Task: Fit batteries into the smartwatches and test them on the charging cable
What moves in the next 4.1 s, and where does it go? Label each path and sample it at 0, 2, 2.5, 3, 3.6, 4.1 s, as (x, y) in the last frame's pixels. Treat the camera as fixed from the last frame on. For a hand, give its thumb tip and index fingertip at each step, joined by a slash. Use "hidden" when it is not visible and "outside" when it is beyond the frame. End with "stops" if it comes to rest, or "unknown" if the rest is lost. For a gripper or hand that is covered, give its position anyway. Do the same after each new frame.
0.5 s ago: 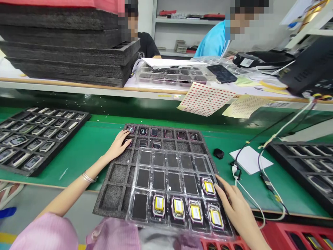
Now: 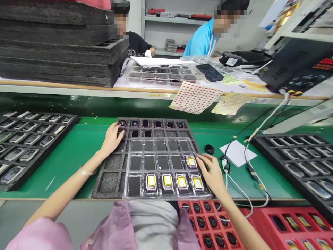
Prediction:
purple smartwatch body: (191, 162) (203, 170) (193, 171) (194, 175) (181, 161) (179, 160)
purple smartwatch body: (151, 182) hidden hidden hidden (156, 161) (156, 162)
right hand: (199, 159)/(196, 155) (207, 165)/(198, 163) (202, 173)/(192, 162) (198, 173)/(191, 169) (186, 161)/(178, 149) (183, 159)/(176, 150)

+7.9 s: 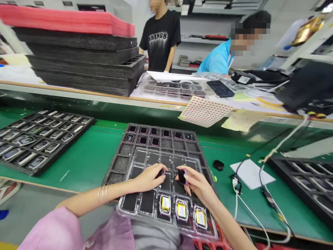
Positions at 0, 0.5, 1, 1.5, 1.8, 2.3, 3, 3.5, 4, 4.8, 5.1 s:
purple smartwatch body: (182, 176) (182, 177) (181, 176) (182, 177) (186, 183) (189, 184) (184, 178) (182, 177) (181, 175) (180, 146) (180, 148)
purple smartwatch body: (161, 173) (160, 175) (160, 175) (161, 176) (159, 182) (158, 182) (161, 177) (161, 176) (160, 175) (167, 143) (167, 144)
left hand: (164, 176)/(168, 171) (163, 177)/(169, 172) (163, 178)/(169, 172) (163, 179)/(168, 173) (162, 183)/(165, 176) (161, 183)/(163, 175) (163, 180)/(168, 173) (163, 179)/(168, 173) (163, 179)/(167, 168) (172, 149)/(170, 142) (169, 147)/(171, 141)
right hand: (184, 174)/(178, 167) (184, 175)/(177, 168) (184, 175)/(177, 168) (184, 176)/(177, 169) (187, 184)/(178, 174) (189, 187)/(179, 176) (186, 178)/(179, 170) (184, 175)/(178, 168) (186, 173)/(176, 163) (183, 147)/(180, 143) (184, 146)/(182, 140)

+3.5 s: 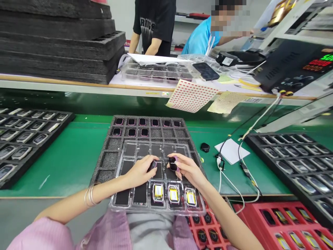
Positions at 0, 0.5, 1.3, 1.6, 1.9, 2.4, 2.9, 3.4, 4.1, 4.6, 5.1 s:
purple smartwatch body: (173, 163) (172, 162) (169, 133) stops
purple smartwatch body: (152, 166) (151, 165) (157, 131) stops
purple smartwatch body: (158, 191) (158, 191) (158, 191) (158, 191) (158, 191) (159, 195) (157, 178) (158, 157) (159, 159) (159, 161) (152, 158)
purple smartwatch body: (174, 194) (174, 194) (174, 194) (174, 194) (174, 194) (171, 195) (182, 170) (171, 160) (175, 161) (178, 163) (175, 164)
left hand: (155, 168)/(159, 161) (155, 168)/(158, 156) (162, 137)/(160, 131) (159, 135)/(161, 130) (157, 172)/(162, 176) (158, 199)/(159, 201) (162, 164)/(165, 175) (163, 163)/(162, 154) (164, 167)/(161, 154) (160, 155)/(162, 155) (159, 160)/(161, 154)
right hand: (175, 162)/(169, 155) (176, 159)/(167, 151) (173, 133)/(170, 130) (174, 133)/(171, 127) (176, 187)/(173, 189) (175, 198)/(171, 197) (180, 163)/(174, 160) (174, 163)/(169, 148) (178, 161)/(171, 151) (184, 162)/(172, 151) (181, 163)/(170, 153)

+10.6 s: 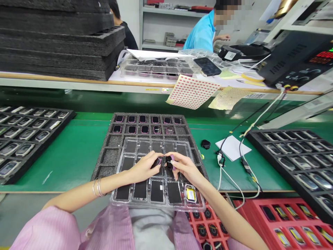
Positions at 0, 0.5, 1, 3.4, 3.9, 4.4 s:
clear plastic compartment tray: (157, 172) (157, 172) (157, 172) hidden hidden (71, 148)
purple smartwatch body: (156, 162) (156, 163) (155, 160) (114, 140) stops
purple smartwatch body: (169, 162) (169, 162) (181, 144) hidden (183, 130) (183, 130)
purple smartwatch body: (190, 194) (190, 194) (190, 194) (212, 169) (189, 164) (178, 158)
left hand: (159, 165)/(166, 157) (159, 166)/(166, 156) (159, 166)/(162, 149) unknown
right hand: (171, 161)/(165, 153) (171, 161)/(165, 153) (183, 137)/(176, 134) (204, 170)/(200, 163) (191, 166)/(183, 153) (184, 155)/(171, 148)

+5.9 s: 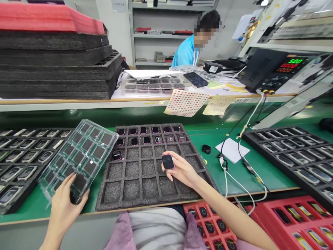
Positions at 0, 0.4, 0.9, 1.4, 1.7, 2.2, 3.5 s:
clear plastic compartment tray: (79, 161) (77, 162) (75, 164) (78, 155) (80, 154) (83, 155) (82, 156)
purple smartwatch body: (168, 162) (159, 150) (140, 145) (131, 145) stops
left hand: (88, 189)/(75, 173) (84, 192)/(73, 175) (79, 196)/(69, 180) (88, 184)/(77, 173) stops
right hand: (172, 158)/(164, 154) (162, 147)/(155, 144) (143, 142)/(137, 140) (133, 142)/(127, 139) stops

